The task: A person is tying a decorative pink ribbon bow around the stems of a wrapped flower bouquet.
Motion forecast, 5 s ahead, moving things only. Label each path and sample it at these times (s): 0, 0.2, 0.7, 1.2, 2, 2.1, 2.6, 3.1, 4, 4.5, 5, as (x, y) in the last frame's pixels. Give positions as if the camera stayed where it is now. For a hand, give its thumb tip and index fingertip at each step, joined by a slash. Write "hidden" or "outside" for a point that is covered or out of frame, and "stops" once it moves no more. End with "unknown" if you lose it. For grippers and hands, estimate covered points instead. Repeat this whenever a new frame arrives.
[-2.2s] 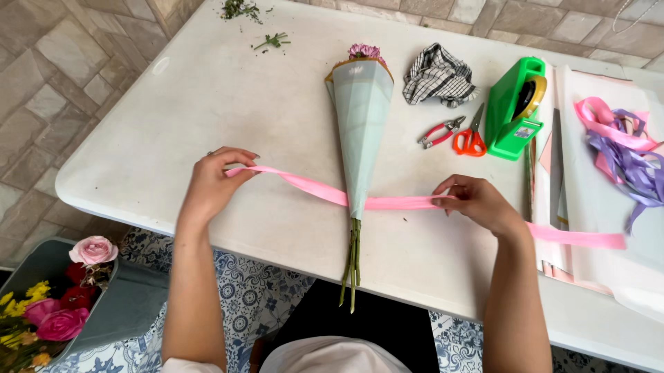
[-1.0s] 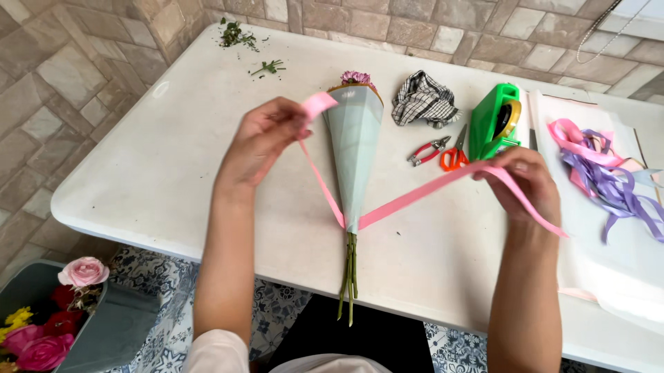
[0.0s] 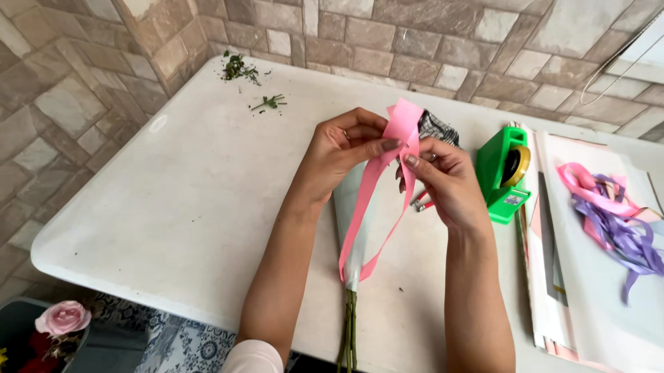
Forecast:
pink satin ribbon: (378, 171) (376, 167) (386, 172) (391, 180) (371, 167) (369, 170) (372, 165) (377, 216) (353, 264) (354, 264) (354, 273)
left hand: (399, 145)/(394, 127) (400, 147)/(394, 134) (404, 159)/(390, 133) (409, 175)/(394, 130) (391, 132)/(368, 117) (392, 129)/(367, 119) (383, 147)/(374, 137) (328, 174)/(309, 168) (235, 237)/(218, 214) (340, 265)/(341, 267) (323, 269)/(320, 274)
right hand: (405, 161)/(403, 161) (410, 154)/(415, 145) (410, 161)/(401, 168) (422, 143)/(411, 159) (398, 174)/(394, 168) (397, 182)/(380, 175) (383, 165)/(387, 146) (438, 228)/(439, 242) (456, 293)/(456, 267) (379, 279)/(376, 276) (390, 282)/(387, 287)

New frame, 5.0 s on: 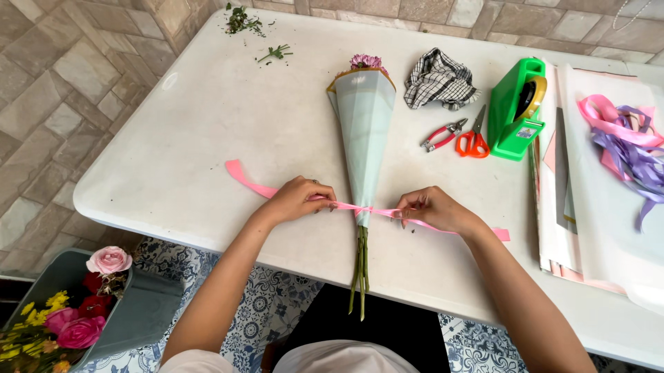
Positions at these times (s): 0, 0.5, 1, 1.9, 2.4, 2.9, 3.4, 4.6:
pink satin ribbon: (363, 209) (361, 214) (361, 215) (366, 212) (371, 210) (371, 214) (385, 180) (366, 174)
left hand: (334, 206)/(331, 209) (330, 206)/(324, 210) (326, 210)/(320, 212) (336, 211)/(335, 211) (359, 203)/(351, 214) (337, 211)/(350, 196) (372, 170)/(381, 142) (358, 166)/(356, 154)
right hand: (398, 215)/(395, 220) (401, 222)/(402, 229) (406, 224)/(408, 232) (406, 218)/(402, 223) (404, 190)/(388, 210) (415, 175)/(385, 180) (370, 189)/(370, 187) (369, 203)/(366, 200)

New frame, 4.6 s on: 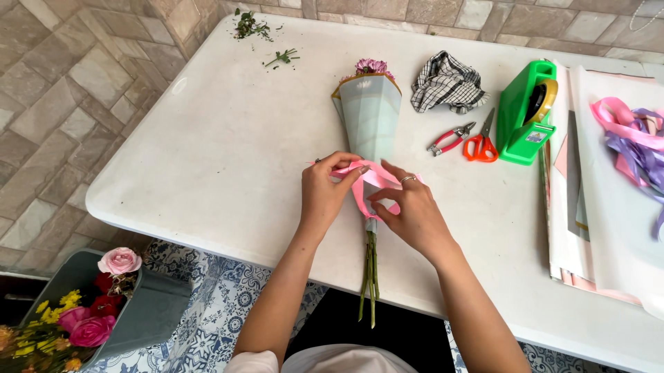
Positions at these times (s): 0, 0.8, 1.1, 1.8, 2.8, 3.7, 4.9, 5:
pink satin ribbon: (371, 178) (367, 195) (365, 196) (373, 205) (367, 195) (371, 217) stops
left hand: (363, 170)/(361, 158) (355, 209)/(349, 192) (365, 218)/(357, 187) (370, 215)/(369, 202) (357, 201)/(358, 201) (361, 217)/(363, 211) (331, 207)/(332, 205) (327, 208)/(327, 206)
right hand: (374, 208)/(371, 204) (387, 213)/(381, 205) (387, 210)/(374, 205) (390, 215)/(379, 214) (384, 214)/(374, 207) (377, 218)/(378, 221) (407, 226)/(408, 231) (407, 230)/(409, 233)

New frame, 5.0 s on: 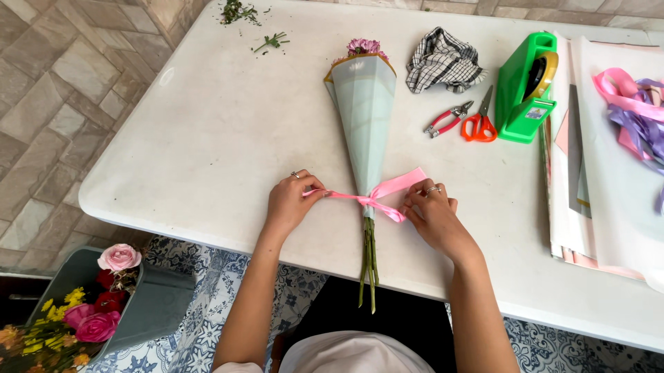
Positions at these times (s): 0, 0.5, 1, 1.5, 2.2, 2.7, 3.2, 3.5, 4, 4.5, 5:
left hand: (324, 195)/(324, 193) (324, 189)/(319, 192) (319, 181)/(315, 185) (321, 181)/(319, 184) (357, 224)/(372, 201) (360, 223)/(362, 218) (340, 174)/(341, 165) (345, 194)/(347, 179) (363, 228)/(352, 198) (336, 232)/(348, 230) (367, 219)/(328, 181)
right hand: (406, 214)/(408, 217) (402, 234)/(397, 243) (400, 240)/(399, 249) (404, 241)/(403, 250) (389, 201)/(374, 189) (390, 197)/(385, 197) (395, 227)/(388, 226) (391, 237)/(388, 234) (393, 219)/(399, 213) (383, 217)/(381, 216) (383, 209)/(384, 198)

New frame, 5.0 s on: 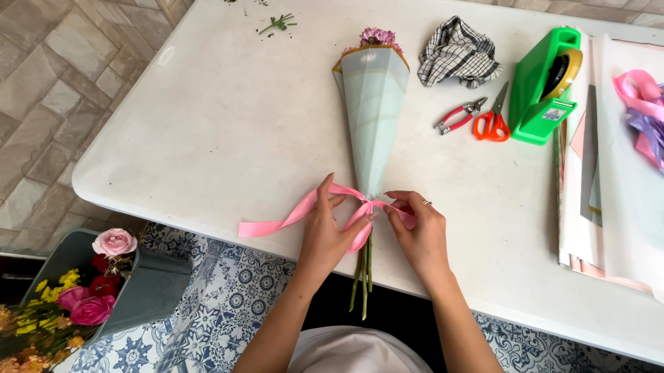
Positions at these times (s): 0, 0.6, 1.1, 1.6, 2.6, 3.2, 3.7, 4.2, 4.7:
pink satin ribbon: (367, 204) (370, 202) (370, 200) (370, 203) (361, 187) (367, 195) (370, 198) (374, 206) (372, 205)
left hand: (372, 219)/(332, 177) (361, 224)/(392, 191) (360, 199)/(392, 196) (378, 209)/(348, 165) (362, 210)/(358, 209) (366, 199)/(366, 197) (368, 195)/(375, 185) (385, 231)/(364, 215) (376, 224)/(364, 216)
right hand: (388, 209)/(390, 197) (383, 226)/(381, 222) (383, 231)/(380, 230) (387, 218)/(382, 209) (382, 200)/(376, 201) (376, 208)/(378, 205) (378, 208)/(383, 210) (384, 211)/(382, 219) (385, 216)/(381, 213)

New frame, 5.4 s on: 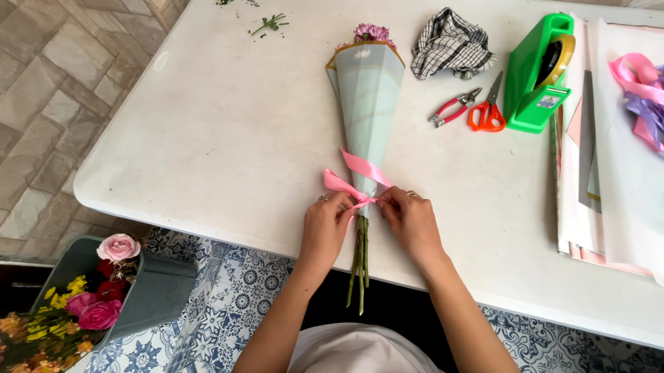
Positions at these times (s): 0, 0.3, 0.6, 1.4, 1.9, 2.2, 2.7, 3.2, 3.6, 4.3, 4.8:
pink satin ribbon: (367, 199) (363, 199) (361, 199) (363, 199) (362, 197) (362, 193) (368, 193) (355, 183) (356, 184) (362, 189) (364, 200)
left hand: (356, 210)/(353, 210) (344, 210)/(351, 192) (341, 212)/(352, 176) (342, 221)/(349, 203) (340, 220)/(344, 218) (354, 195)/(357, 197) (353, 174)/(361, 173) (362, 186)/(363, 181) (359, 186)/(353, 170) (345, 173)/(324, 149) (366, 218)/(365, 200)
right hand: (383, 206)/(380, 205) (381, 207)/(382, 207) (379, 207)/(381, 206) (392, 192)/(392, 188) (394, 191)/(398, 184) (406, 177)/(402, 169) (399, 182)/(398, 171) (366, 187)/(374, 180) (372, 189)/(367, 187) (375, 190)/(374, 188) (376, 188)/(374, 188)

